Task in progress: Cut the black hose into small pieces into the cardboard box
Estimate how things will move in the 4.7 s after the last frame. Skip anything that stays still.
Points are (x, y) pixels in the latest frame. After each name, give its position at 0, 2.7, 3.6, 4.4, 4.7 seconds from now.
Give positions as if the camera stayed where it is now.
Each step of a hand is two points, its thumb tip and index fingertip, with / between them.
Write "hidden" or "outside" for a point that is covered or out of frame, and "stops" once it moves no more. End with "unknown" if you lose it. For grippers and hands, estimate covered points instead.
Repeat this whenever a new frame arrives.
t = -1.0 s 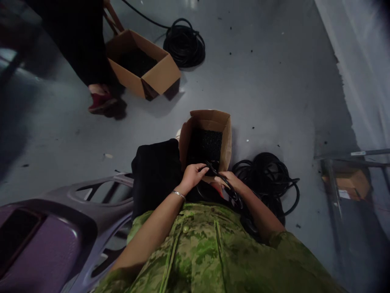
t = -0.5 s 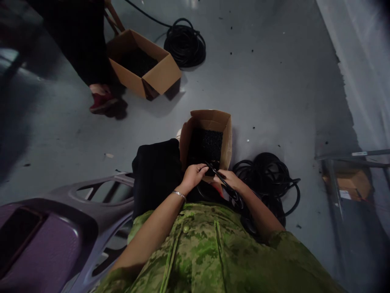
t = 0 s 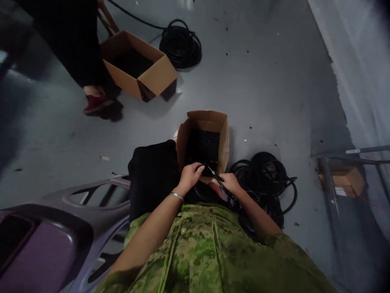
black corrugated hose: (202, 190) (128, 216) (133, 236) (167, 180) (167, 183)
black-handled scissors: (216, 177) hidden (205, 189) (225, 172) (223, 174)
right hand: (212, 180)/(220, 185) (145, 233)/(151, 218) (204, 195)/(206, 193) (219, 177)/(219, 178) (218, 179)/(219, 178)

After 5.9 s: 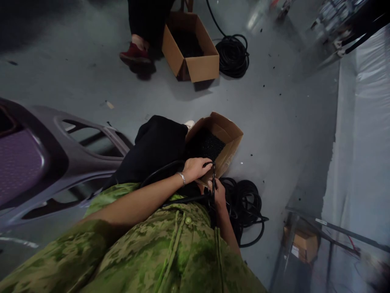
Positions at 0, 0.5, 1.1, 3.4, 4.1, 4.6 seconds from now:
right hand: (209, 181)/(208, 181) (208, 181)/(208, 180) (208, 180)/(208, 183) (212, 180)/(210, 189) (208, 179)/(208, 182) (207, 177)/(208, 178)

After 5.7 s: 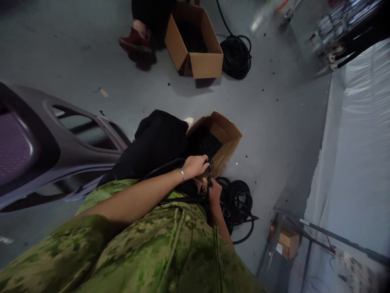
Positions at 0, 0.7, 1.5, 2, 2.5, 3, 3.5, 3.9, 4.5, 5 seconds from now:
right hand: (204, 178)/(205, 186) (205, 176)/(204, 179) (203, 175)/(203, 180) (202, 172)/(201, 178) (201, 171)/(201, 176) (205, 176)/(205, 179) (202, 174)/(202, 177) (202, 174)/(202, 176) (202, 173)/(201, 175) (203, 173)/(202, 181)

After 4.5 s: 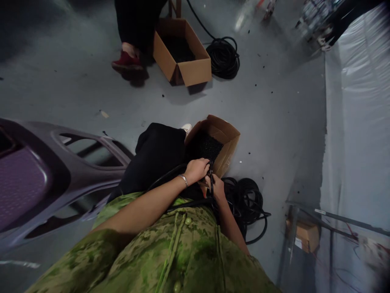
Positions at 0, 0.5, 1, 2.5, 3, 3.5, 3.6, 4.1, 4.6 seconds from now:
right hand: (206, 176)/(206, 179) (206, 177)/(207, 184) (206, 178)/(206, 184) (206, 174)/(206, 167) (206, 177)/(205, 173) unknown

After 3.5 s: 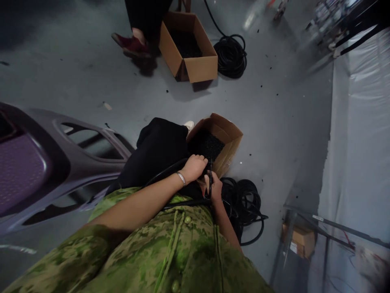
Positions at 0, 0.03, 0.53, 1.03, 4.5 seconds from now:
black corrugated hose: (168, 168) (168, 168) (167, 168) (167, 167) (132, 158)
left hand: (205, 165)/(204, 164) (205, 165)/(204, 165) (204, 164)/(203, 164) (202, 163)/(203, 163) (193, 146)/(195, 147)

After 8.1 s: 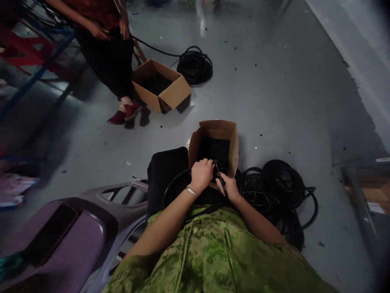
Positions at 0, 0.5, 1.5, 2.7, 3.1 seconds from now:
black corrugated hose: (172, 181) (183, 179) (183, 184) stops
black-handled scissors: (219, 176) (228, 177) (221, 174) (225, 178) (226, 177)
left hand: (213, 165)/(211, 165) (221, 166)/(219, 164) (213, 168)/(212, 168) (216, 169)/(215, 169) (219, 172)/(217, 172)
right hand: (216, 179)/(214, 173) (225, 180)/(224, 174) (218, 177)/(217, 174) (222, 180)/(221, 176) (223, 180)/(222, 178)

